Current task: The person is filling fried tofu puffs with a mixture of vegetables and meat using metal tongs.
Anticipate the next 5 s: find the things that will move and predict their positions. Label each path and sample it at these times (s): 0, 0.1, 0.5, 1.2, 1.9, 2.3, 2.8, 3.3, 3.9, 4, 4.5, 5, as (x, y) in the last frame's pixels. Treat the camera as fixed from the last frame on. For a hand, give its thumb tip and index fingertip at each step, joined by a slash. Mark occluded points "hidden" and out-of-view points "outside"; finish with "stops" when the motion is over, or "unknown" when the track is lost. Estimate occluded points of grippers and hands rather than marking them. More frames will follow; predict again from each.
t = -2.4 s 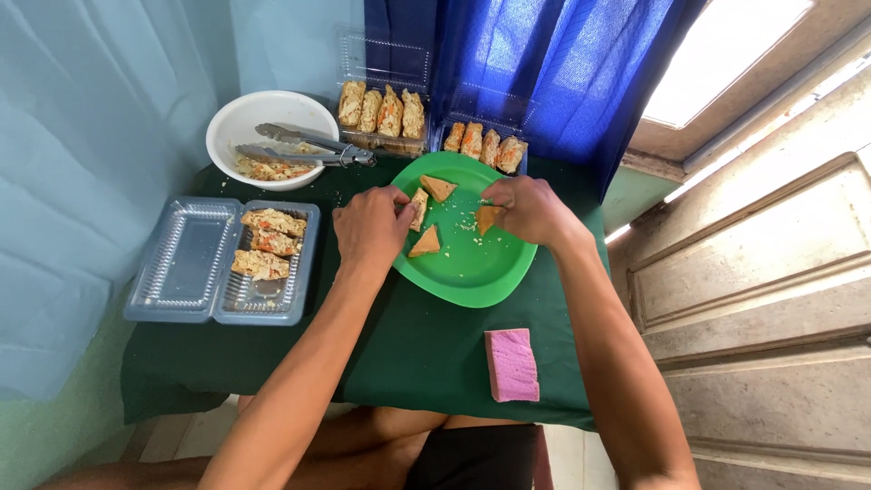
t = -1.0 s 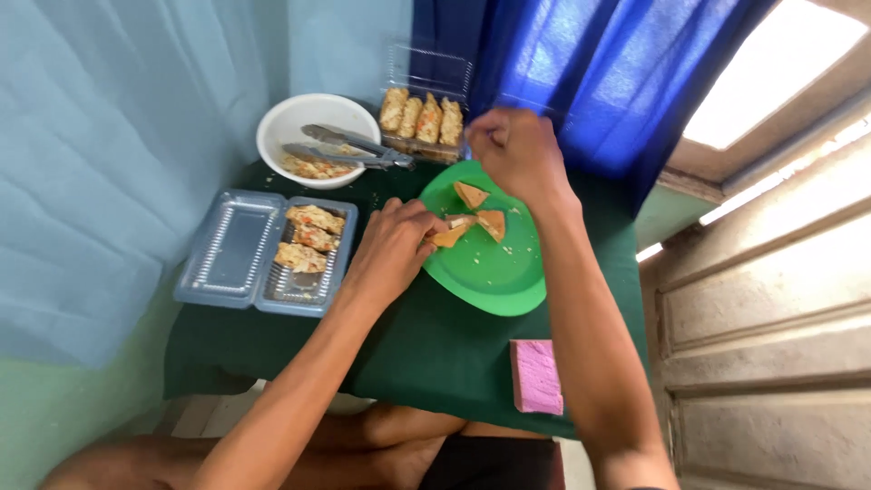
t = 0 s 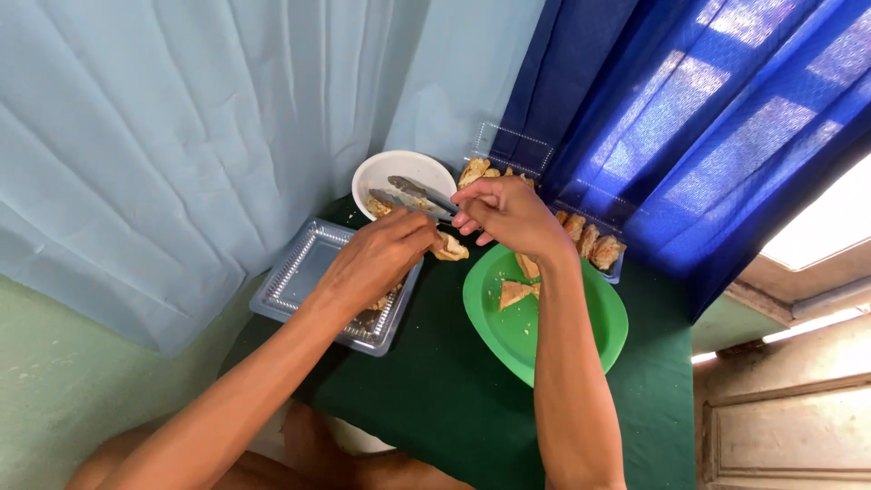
metal tongs: (425, 200) (425, 200) (425, 200) (425, 200) (420, 206) (440, 205) (440, 196) (485, 176) (444, 205) (451, 195) (468, 186) (472, 188)
triangular fried tofu puff: (450, 249) (447, 244) (430, 246) (406, 215) (390, 180) (385, 156) (385, 168) (379, 162) stops
left hand: (433, 240)/(427, 251) (429, 236)/(427, 248) (409, 233)/(413, 239) (410, 239)/(405, 188) (381, 182)/(388, 157) (377, 155)/(380, 133) (379, 165)/(377, 148) (374, 161)/(371, 140) stops
right hand: (468, 207)/(456, 204) (460, 220)/(448, 219) (442, 243)/(438, 226) (416, 210)/(413, 192) (428, 194)/(425, 183) (455, 213)/(456, 199) (442, 182)/(458, 166) (491, 157)/(502, 158) (448, 182)/(450, 196) (446, 179)/(456, 178) (463, 160)/(471, 162) (468, 164)/(476, 165)

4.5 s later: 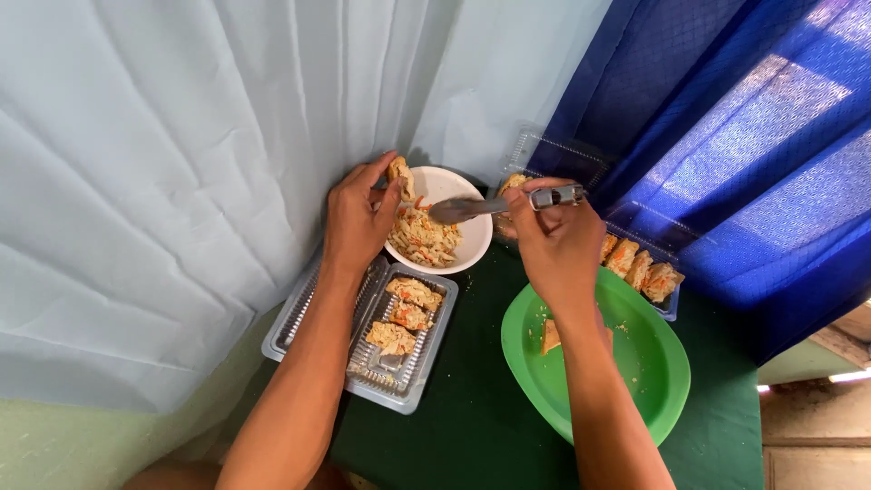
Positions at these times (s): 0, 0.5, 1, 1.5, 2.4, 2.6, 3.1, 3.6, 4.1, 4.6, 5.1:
metal tongs: (504, 204) (506, 211) (472, 228) (481, 235) (499, 204) (500, 204) (493, 219) (484, 216) (476, 221) (498, 196) (475, 208)
left hand: (395, 180)/(393, 152) (392, 182)/(392, 155) (394, 182)/(393, 154) (392, 184)/(390, 157) (386, 185)/(386, 160) (386, 189)/(381, 156) (384, 185)/(380, 156) (389, 187)/(386, 159) (385, 187)/(385, 155) (389, 189)/(389, 157) (408, 207)/(400, 159)
right hand: (511, 190)/(519, 192) (516, 195)/(524, 193) (468, 226)/(476, 215) (488, 214)/(489, 235) (514, 193)/(528, 186) (516, 195)/(527, 187) (493, 215)/(501, 204) (489, 205)/(498, 196) (485, 214)/(495, 205) (535, 179)/(538, 174) (481, 198)/(492, 186)

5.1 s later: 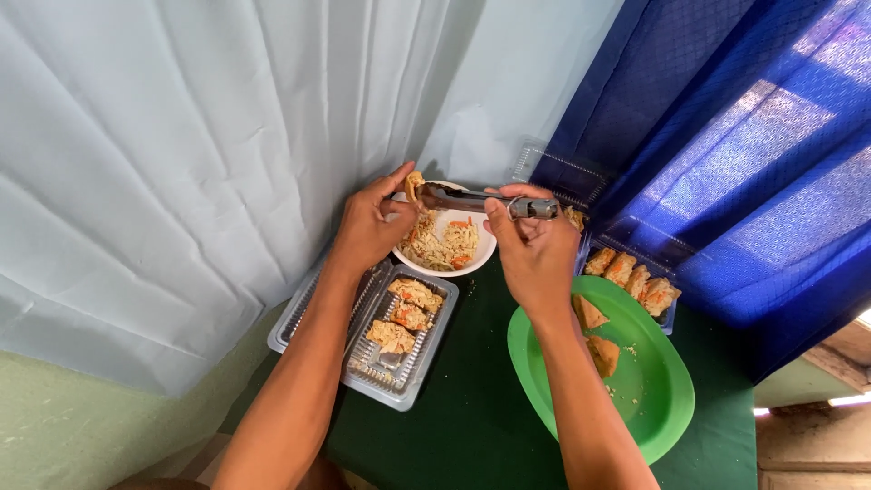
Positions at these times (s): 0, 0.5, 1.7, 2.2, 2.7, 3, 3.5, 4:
metal tongs: (486, 203) (497, 196) (538, 195) (506, 197) (494, 226) (491, 212) (494, 214) (481, 222)
left hand: (419, 214)/(413, 168) (426, 224)/(418, 168) (425, 223)/(411, 168) (436, 224)/(415, 173) (426, 216)/(403, 171) stops
right hand: (489, 204)/(500, 194) (506, 199)/(517, 187) (561, 194)/(566, 186) (518, 202)/(531, 188) (489, 227)/(506, 218) (495, 218)/(506, 202) (495, 217)/(505, 207) (483, 225)/(496, 213)

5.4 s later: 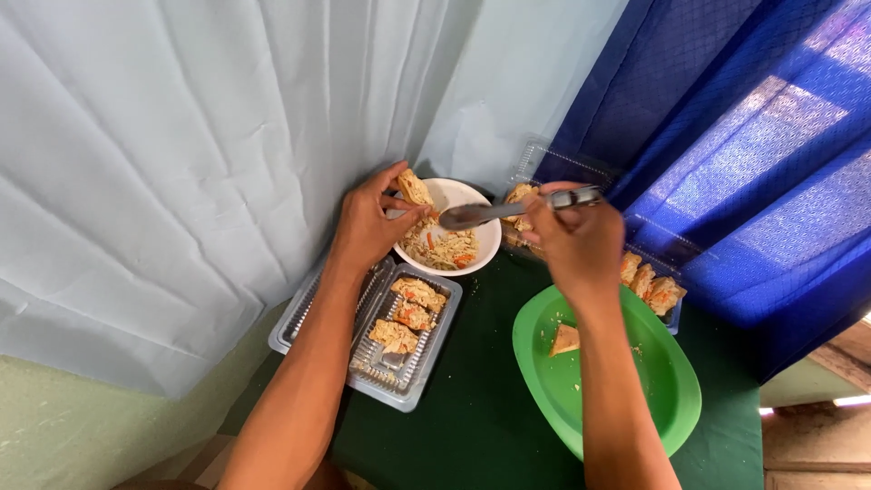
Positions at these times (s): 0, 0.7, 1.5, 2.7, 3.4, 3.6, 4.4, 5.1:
metal tongs: (517, 208) (520, 191) (503, 199) (504, 206) (518, 194) (508, 198) (509, 194) (498, 216)
left hand: (428, 216)/(406, 165) (430, 225)/(415, 170) (434, 223)/(418, 171) (430, 215)/(406, 166) (438, 228)/(420, 173) (436, 228)/(423, 174) (434, 224)/(419, 171) (426, 216)/(406, 166)
right hand: (528, 202)/(541, 197) (543, 186)/(551, 181) (510, 198)/(525, 189) (506, 203)/(523, 197) (535, 190)/(548, 182) (518, 195)/(531, 187) (520, 193)/(534, 186) (499, 219)/(513, 199)

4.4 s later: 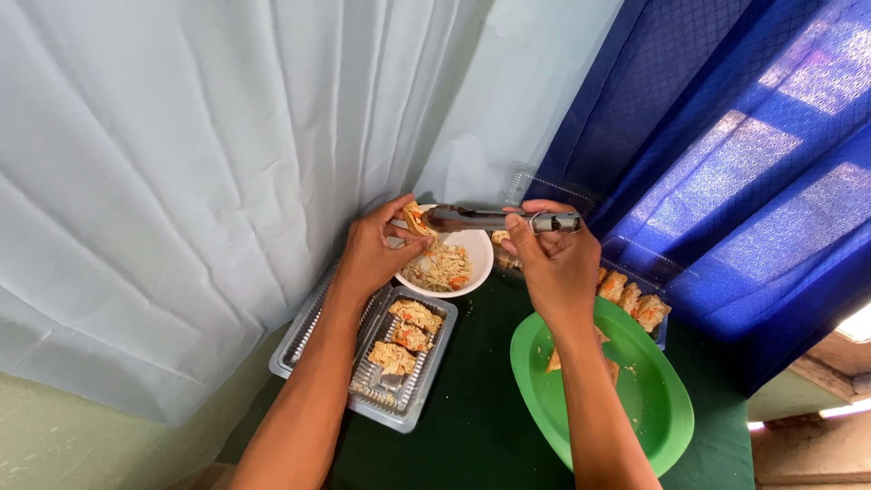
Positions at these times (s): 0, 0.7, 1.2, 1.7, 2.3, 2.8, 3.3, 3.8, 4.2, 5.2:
metal tongs: (499, 219) (490, 239) (496, 239) (490, 244) (486, 239) (507, 233) (505, 218) (505, 217) (510, 213) (504, 249)
right hand: (510, 218)/(522, 211) (491, 243)/(503, 224) (500, 238)/(512, 223) (495, 243)/(506, 228) (492, 241)/(502, 227) (515, 230)/(528, 218) (526, 213)/(537, 207) (524, 212)/(535, 205) (528, 208)/(542, 202) (512, 240)/(524, 239)

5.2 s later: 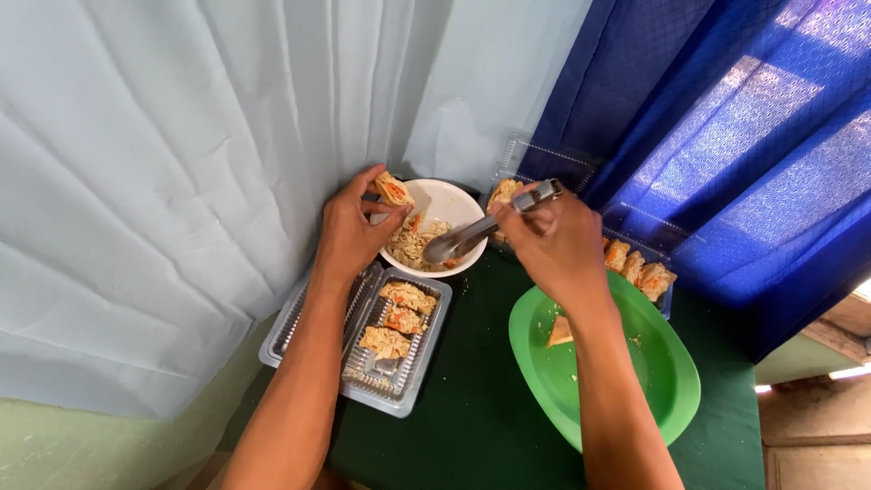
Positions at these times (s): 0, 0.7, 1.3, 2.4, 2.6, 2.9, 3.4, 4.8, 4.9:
metal tongs: (490, 223) (464, 219) (455, 218) (465, 214) (469, 215) (493, 209) (490, 187) stops
left hand: (409, 213)/(381, 169) (409, 215)/(382, 167) (408, 210)/(381, 165) (408, 213)/(381, 167) (409, 213)/(382, 166) (410, 218)/(386, 170) (413, 227)/(397, 173) stops
right hand: (498, 213)/(510, 211) (475, 213)/(486, 201) (461, 218)/(475, 203) (471, 217)/(489, 200) (476, 217)/(487, 202) (501, 204)/(515, 194) (511, 182)/(528, 172) stops

